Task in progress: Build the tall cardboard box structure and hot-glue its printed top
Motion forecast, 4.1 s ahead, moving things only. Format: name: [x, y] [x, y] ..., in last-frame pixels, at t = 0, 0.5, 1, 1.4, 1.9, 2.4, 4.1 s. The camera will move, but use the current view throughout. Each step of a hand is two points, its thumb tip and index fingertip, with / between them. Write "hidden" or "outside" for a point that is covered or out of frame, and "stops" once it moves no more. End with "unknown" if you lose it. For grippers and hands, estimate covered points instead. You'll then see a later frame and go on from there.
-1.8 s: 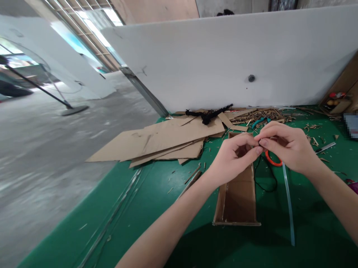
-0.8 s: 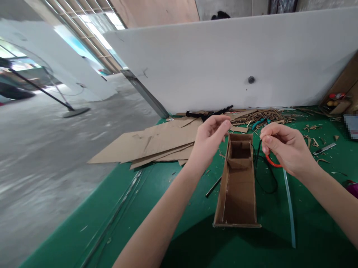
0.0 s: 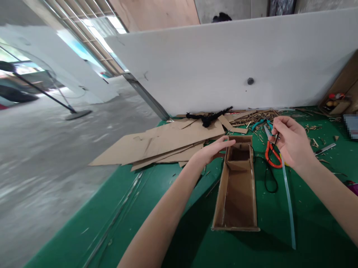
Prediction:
tall cardboard box with printed top: [237, 185] [238, 185] [234, 182] [241, 164] [241, 162] [243, 161] hidden
short black cord piece: [276, 138] [246, 150] [246, 147] [251, 123] [248, 125] [249, 135] [252, 125]
left hand: [237, 142]/[236, 140] [235, 140]/[232, 144] [240, 133]/[241, 138] [239, 132]/[232, 113] [240, 140]/[223, 108] [241, 151]/[236, 117] unknown
right hand: [273, 119]/[276, 122] [250, 148]/[250, 150] [251, 149]/[252, 151] [260, 139]/[258, 144] [260, 144]/[258, 148] [258, 148]/[258, 154] [241, 125]/[246, 126]

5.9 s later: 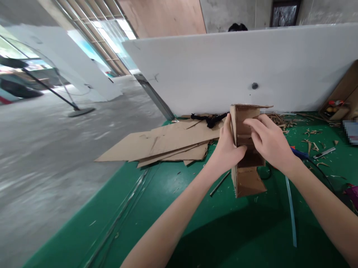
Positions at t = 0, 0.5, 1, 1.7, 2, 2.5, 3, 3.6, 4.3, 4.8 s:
right hand: [254, 130]/[241, 126] [258, 128]/[245, 125] [258, 125]/[246, 123] [261, 126]/[251, 119] [265, 130]/[255, 126] [261, 130]/[254, 125] [265, 134]/[252, 131] [260, 127]/[256, 129] [267, 128]/[255, 123] [265, 129]/[256, 119]

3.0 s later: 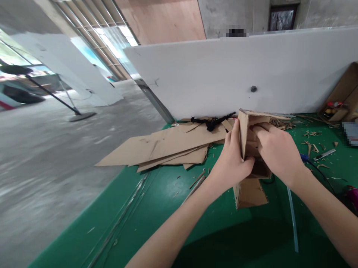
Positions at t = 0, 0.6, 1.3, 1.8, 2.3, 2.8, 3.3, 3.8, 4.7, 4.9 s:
tall cardboard box with printed top: [252, 158] [250, 159] [250, 158] [252, 158] [252, 158] [252, 157] [253, 158] [252, 157] [253, 151] [253, 144]
right hand: [264, 138]/[251, 134] [259, 131]/[256, 133] [266, 132]/[254, 127] [264, 133]/[255, 123] [262, 132]/[259, 124] [261, 131]/[258, 124] [260, 131]/[258, 125] [260, 129]/[258, 125] [259, 132]/[258, 123] [259, 133]/[259, 127]

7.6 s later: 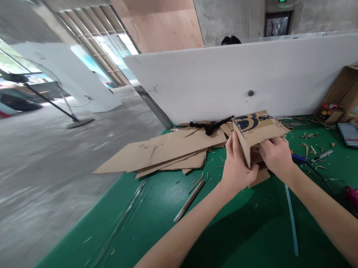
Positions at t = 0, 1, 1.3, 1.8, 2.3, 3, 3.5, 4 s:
tall cardboard box with printed top: [255, 146] [255, 145] [255, 145] [252, 144] [249, 142] [249, 141] [249, 141] [250, 153]
right hand: [262, 142]/[255, 143] [264, 142]/[258, 145] [261, 141]/[258, 147] [250, 154]/[249, 157] [248, 167]/[244, 157] [254, 155]/[245, 151] [254, 155]/[247, 151] [257, 157]/[238, 144]

